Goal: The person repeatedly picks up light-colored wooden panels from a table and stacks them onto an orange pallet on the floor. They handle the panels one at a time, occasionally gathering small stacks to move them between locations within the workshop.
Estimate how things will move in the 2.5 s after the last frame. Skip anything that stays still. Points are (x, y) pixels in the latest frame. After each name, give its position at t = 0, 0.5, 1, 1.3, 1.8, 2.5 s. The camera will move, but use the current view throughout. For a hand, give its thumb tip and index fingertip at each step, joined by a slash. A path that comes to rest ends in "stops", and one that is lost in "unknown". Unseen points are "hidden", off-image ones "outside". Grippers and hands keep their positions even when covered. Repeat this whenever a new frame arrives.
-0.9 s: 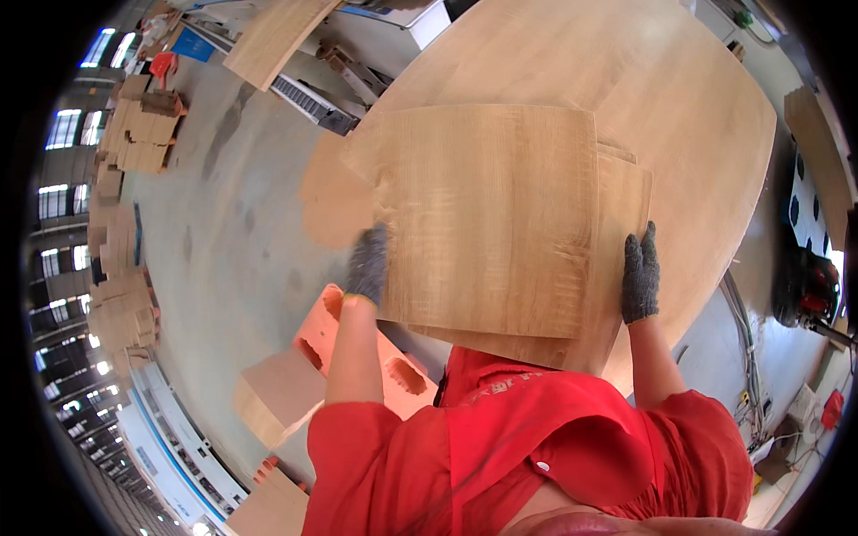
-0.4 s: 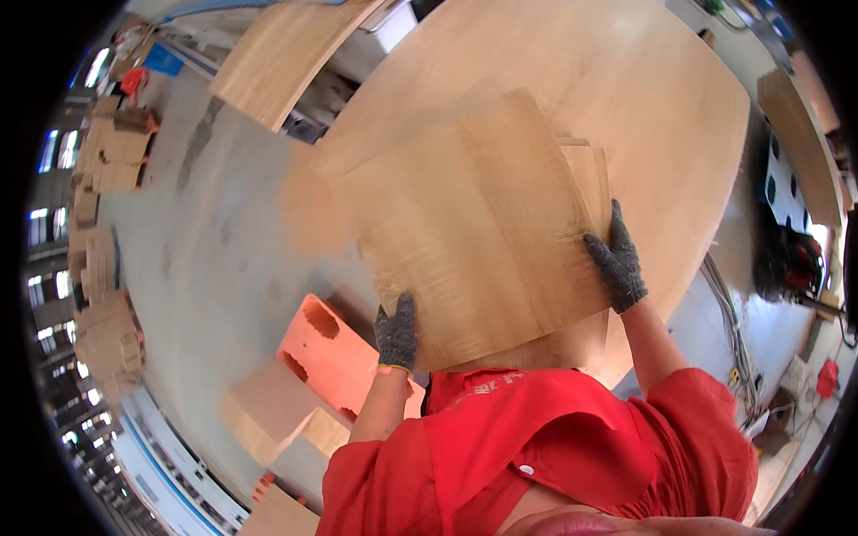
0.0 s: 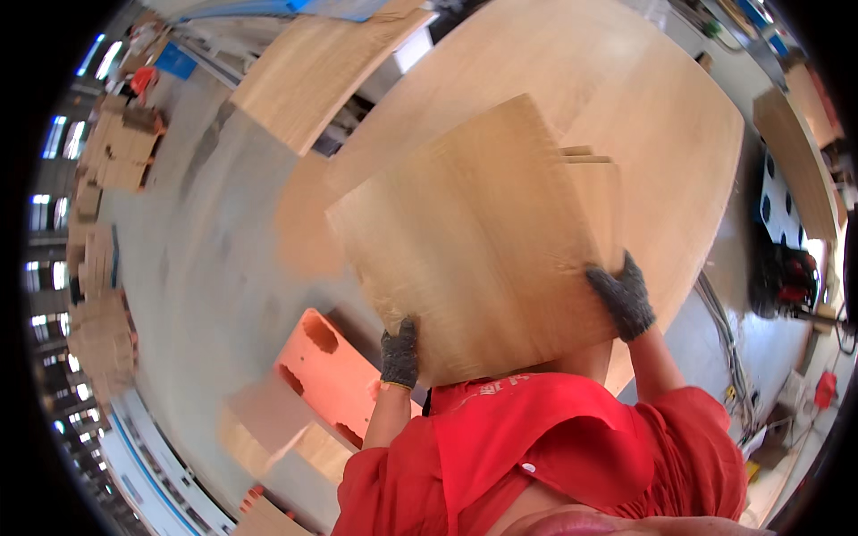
small stack of light wooden panels: (476, 244) (536, 232) (570, 199) (504, 226) (521, 244) (369, 456)
left hand: (411, 315)/(409, 309) (440, 292)/(413, 252) (455, 243)/(439, 210) (395, 273)/(382, 245) (440, 317)/(436, 309) (386, 513)/(408, 496)
right hand: (590, 271)/(598, 248) (658, 287)/(674, 251) (661, 234)/(660, 219) (606, 251)/(612, 230) (629, 252)/(626, 242) (358, 396)/(362, 381)

